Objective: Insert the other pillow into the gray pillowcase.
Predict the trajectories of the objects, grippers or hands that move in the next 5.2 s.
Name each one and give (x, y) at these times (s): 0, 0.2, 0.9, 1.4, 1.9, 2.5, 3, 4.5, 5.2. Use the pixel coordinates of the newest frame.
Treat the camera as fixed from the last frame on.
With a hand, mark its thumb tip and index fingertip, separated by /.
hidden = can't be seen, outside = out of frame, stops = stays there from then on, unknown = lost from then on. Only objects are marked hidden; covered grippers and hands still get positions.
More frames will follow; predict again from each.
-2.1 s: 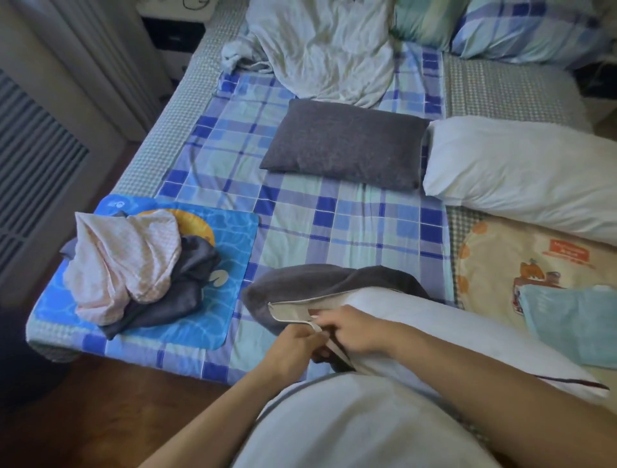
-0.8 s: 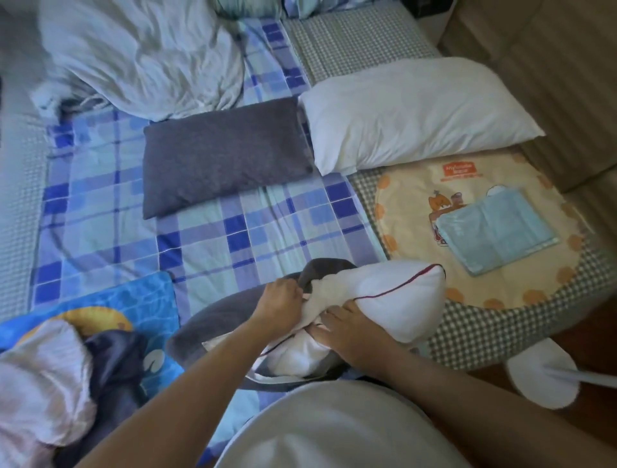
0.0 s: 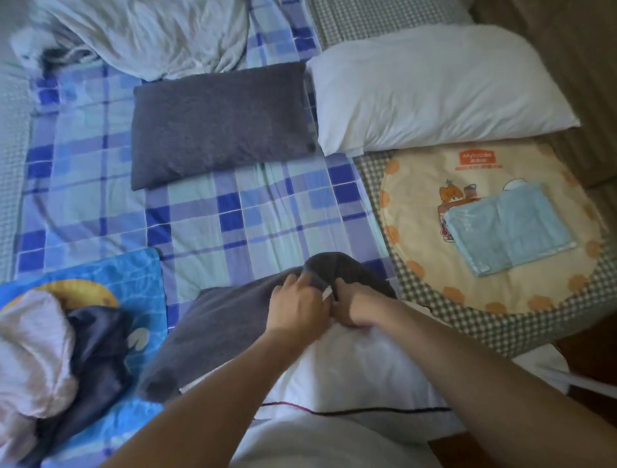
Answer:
white pillow with red piping: (347, 371) (354, 386) (331, 318) (180, 378) (159, 303) (120, 392) (207, 386) (207, 376) (206, 377)
gray zippered pillowcase: (236, 323) (255, 325) (154, 323) (200, 340) (247, 358) (281, 323) (232, 252) (233, 259) (238, 266)
left hand: (329, 291)/(323, 289) (346, 345)/(336, 352) (251, 286)/(252, 279) (57, 300)/(124, 257) (177, 275)/(181, 228) (178, 418)/(192, 368) (221, 291)/(189, 284) (155, 272)/(164, 260) (211, 284)/(213, 265)
right hand: (328, 299)/(334, 284) (362, 297)/(360, 297) (367, 277)/(362, 277) unknown

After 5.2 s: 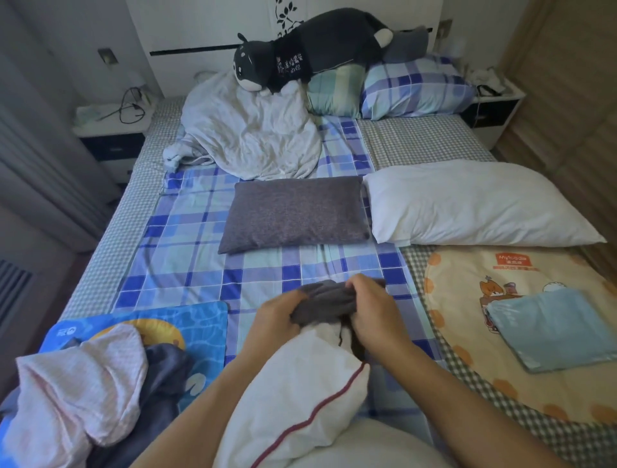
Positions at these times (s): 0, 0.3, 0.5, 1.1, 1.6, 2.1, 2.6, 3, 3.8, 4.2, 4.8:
white pillow with red piping: (294, 391) (301, 386) (304, 392) (294, 394) (301, 392) (299, 398) (296, 400) (284, 407) (256, 392) (258, 389) (273, 398)
gray zippered pillowcase: (328, 304) (327, 284) (337, 298) (337, 308) (332, 300) (340, 308) (344, 313) (352, 319) (333, 293) (342, 332) (329, 329)
left hand: (308, 314)/(312, 299) (293, 291)/(300, 287) (313, 300)/(328, 288) (318, 295)/(318, 302) (303, 299)/(317, 282) (325, 311)/(340, 310) (324, 305)/(327, 296) (318, 306)/(323, 297) (298, 311)/(300, 293) (301, 310)/(305, 297) (306, 317)/(305, 312)
right hand: (353, 300)/(346, 293) (327, 304)/(326, 296) (342, 302)/(336, 300) (339, 301)/(329, 299) (327, 311)/(326, 296) (343, 312)/(328, 294) (340, 335)/(319, 309) (346, 316)/(334, 286) (316, 296)/(331, 264) (358, 333)/(319, 286) (311, 323)/(303, 296)

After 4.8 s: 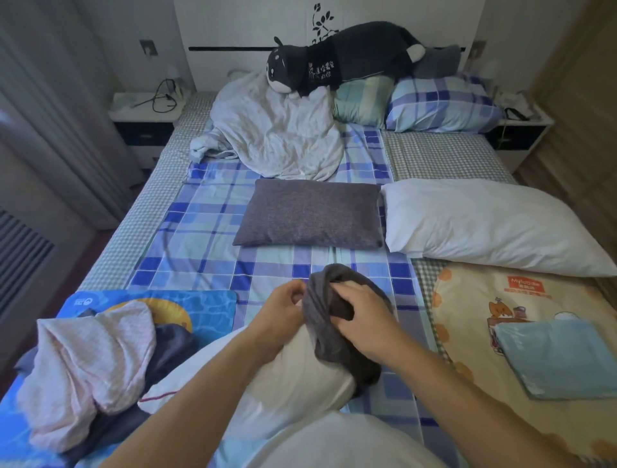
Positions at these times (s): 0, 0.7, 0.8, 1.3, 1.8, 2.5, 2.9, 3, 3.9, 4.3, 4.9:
white pillow with red piping: (280, 381) (255, 255) (263, 240) (261, 285) (280, 279) (264, 284) (251, 296) (270, 296) (350, 329) (358, 313) (278, 386)
gray zippered pillowcase: (339, 323) (334, 294) (330, 297) (338, 333) (346, 339) (332, 334) (346, 306) (363, 301) (446, 344) (387, 330) (246, 374)
left hand: (318, 310)/(318, 304) (291, 286)/(300, 287) (287, 280)/(297, 281) (304, 322)/(315, 326) (308, 315)/(319, 310) (295, 254)/(290, 277) (242, 198)/(242, 211) (271, 200)/(277, 217) (371, 287)/(367, 248) (403, 227)/(436, 196) (374, 380)/(384, 342)
right hand: (323, 316)/(317, 289) (318, 246)/(326, 264) (313, 248)/(314, 261) (329, 284)/(330, 292) (337, 293)/(344, 288) (331, 317)/(328, 316) (431, 275)/(442, 283) (461, 262)/(472, 266) (395, 268)/(403, 218) (440, 218)/(445, 202) (402, 363)/(406, 347)

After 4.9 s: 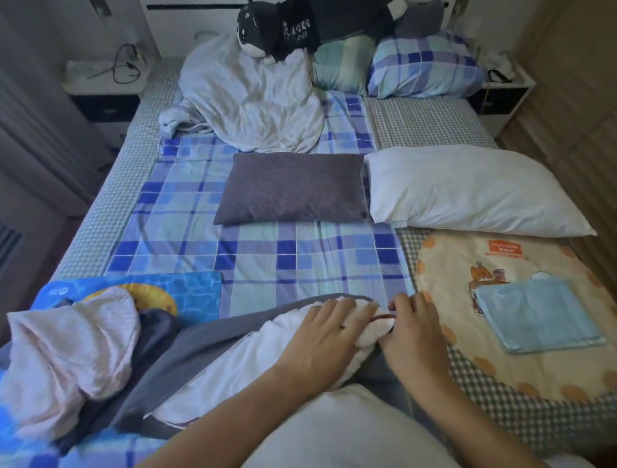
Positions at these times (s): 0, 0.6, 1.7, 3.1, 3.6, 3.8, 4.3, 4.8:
white pillow with red piping: (265, 362) (266, 336) (278, 302) (321, 284) (349, 298) (351, 314) (338, 295) (353, 323)
gray zippered pillowcase: (231, 352) (233, 337) (295, 324) (316, 275) (349, 339) (355, 350) (339, 335) (338, 354)
left hand: (360, 349)/(369, 311) (332, 329)/(346, 297) (306, 319)/(321, 292) (224, 268)/(237, 258) (314, 289)/(317, 287) (330, 354)/(330, 324) (274, 311)/(248, 315) (361, 310)/(374, 299)
right hand: (388, 330)/(391, 315) (360, 288)/(364, 279) (380, 252)/(393, 237) (410, 239)/(402, 245) (436, 261)/(441, 261) (456, 291)/(451, 283) (413, 323)/(418, 314) (426, 353)/(433, 349)

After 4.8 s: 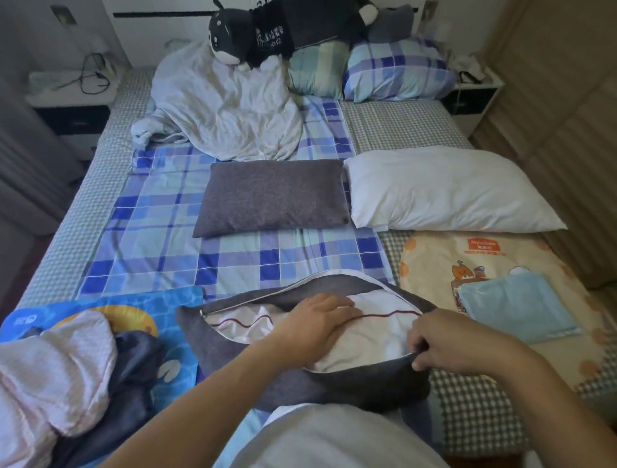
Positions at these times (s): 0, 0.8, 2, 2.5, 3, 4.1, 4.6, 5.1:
white pillow with red piping: (337, 338) (308, 361) (330, 400) (333, 394) (320, 388) (329, 334) (359, 328) (353, 329)
gray zippered pillowcase: (323, 371) (332, 350) (338, 374) (341, 373) (332, 368) (344, 346) (351, 333) (351, 335)
left hand: (344, 324)/(358, 311) (428, 376)/(430, 357) (295, 395)/(307, 381) (290, 382)/(294, 360) (301, 416)/(299, 412) (223, 361)/(226, 365) (235, 403)/(235, 385) (242, 391)/(249, 382)
right hand: (412, 365)/(418, 360) (470, 334)/(463, 334) (381, 374)/(370, 384) (394, 380)/(366, 377) (343, 383)/(328, 352) (365, 313)/(353, 313) (286, 388)/(275, 390) (277, 408)/(271, 413)

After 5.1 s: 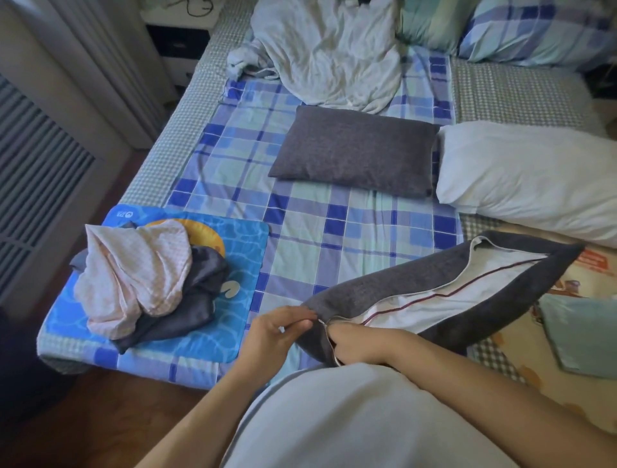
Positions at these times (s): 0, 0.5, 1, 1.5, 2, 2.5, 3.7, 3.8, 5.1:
white pillow with red piping: (434, 299) (439, 296) (438, 300) (427, 290) (433, 289) (431, 291) (449, 254) (454, 247) (447, 282)
gray zippered pillowcase: (429, 304) (430, 304) (434, 305) (419, 302) (420, 302) (422, 301) (403, 300) (398, 301) (392, 302)
left hand: (307, 323)/(316, 317) (301, 311)/(308, 308) (300, 322)/(305, 320) (297, 309)/(294, 302) (294, 311)/(294, 296) (299, 316)/(294, 303) (298, 316)/(298, 320) (298, 323)/(296, 327) (363, 320)/(349, 330)
right hand: (336, 348)/(330, 350) (309, 310)/(318, 303) (302, 303)/(306, 303) (300, 302)/(299, 295) (302, 290)/(308, 296) (300, 303)/(301, 306) (388, 270)/(389, 271) (402, 266)/(402, 267) (373, 308)/(376, 304)

